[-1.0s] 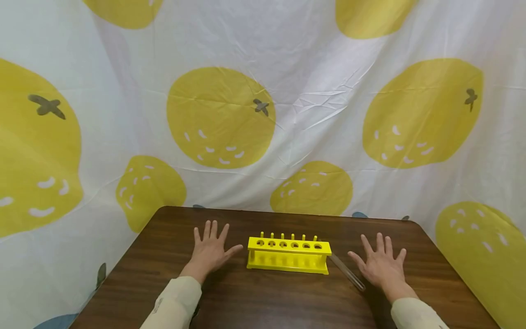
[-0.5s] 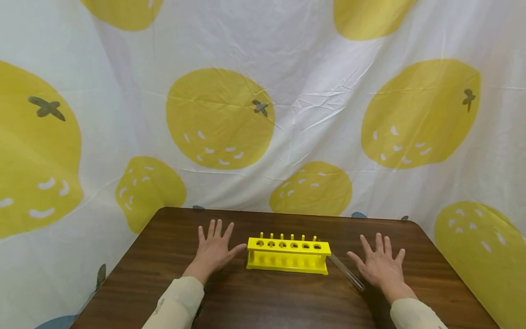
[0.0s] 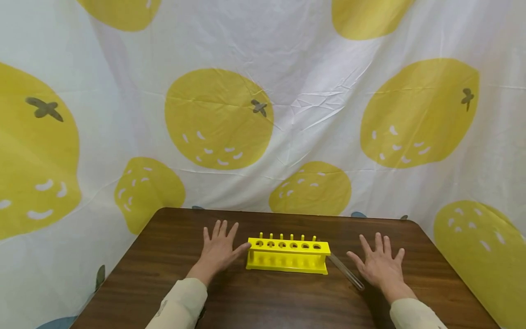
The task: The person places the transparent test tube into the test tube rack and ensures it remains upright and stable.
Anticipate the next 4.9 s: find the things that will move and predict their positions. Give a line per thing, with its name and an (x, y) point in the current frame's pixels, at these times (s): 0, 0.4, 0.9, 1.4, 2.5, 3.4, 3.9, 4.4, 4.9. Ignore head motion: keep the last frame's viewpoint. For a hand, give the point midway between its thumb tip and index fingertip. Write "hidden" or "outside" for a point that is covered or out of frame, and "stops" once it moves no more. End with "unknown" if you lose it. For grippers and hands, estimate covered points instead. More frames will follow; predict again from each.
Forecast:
left hand: (247, 229) (248, 229) (249, 230) (251, 230) (253, 236) stops
right hand: (352, 240) (352, 239) (352, 239) (351, 239) (350, 239) (345, 242) (340, 244) (337, 248) unknown

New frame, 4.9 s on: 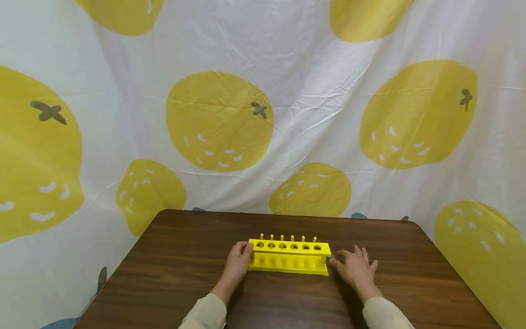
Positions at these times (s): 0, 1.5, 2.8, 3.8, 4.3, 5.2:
transparent glass test tube: (346, 273) (350, 259) (342, 231) (333, 217) (324, 218) (321, 221)

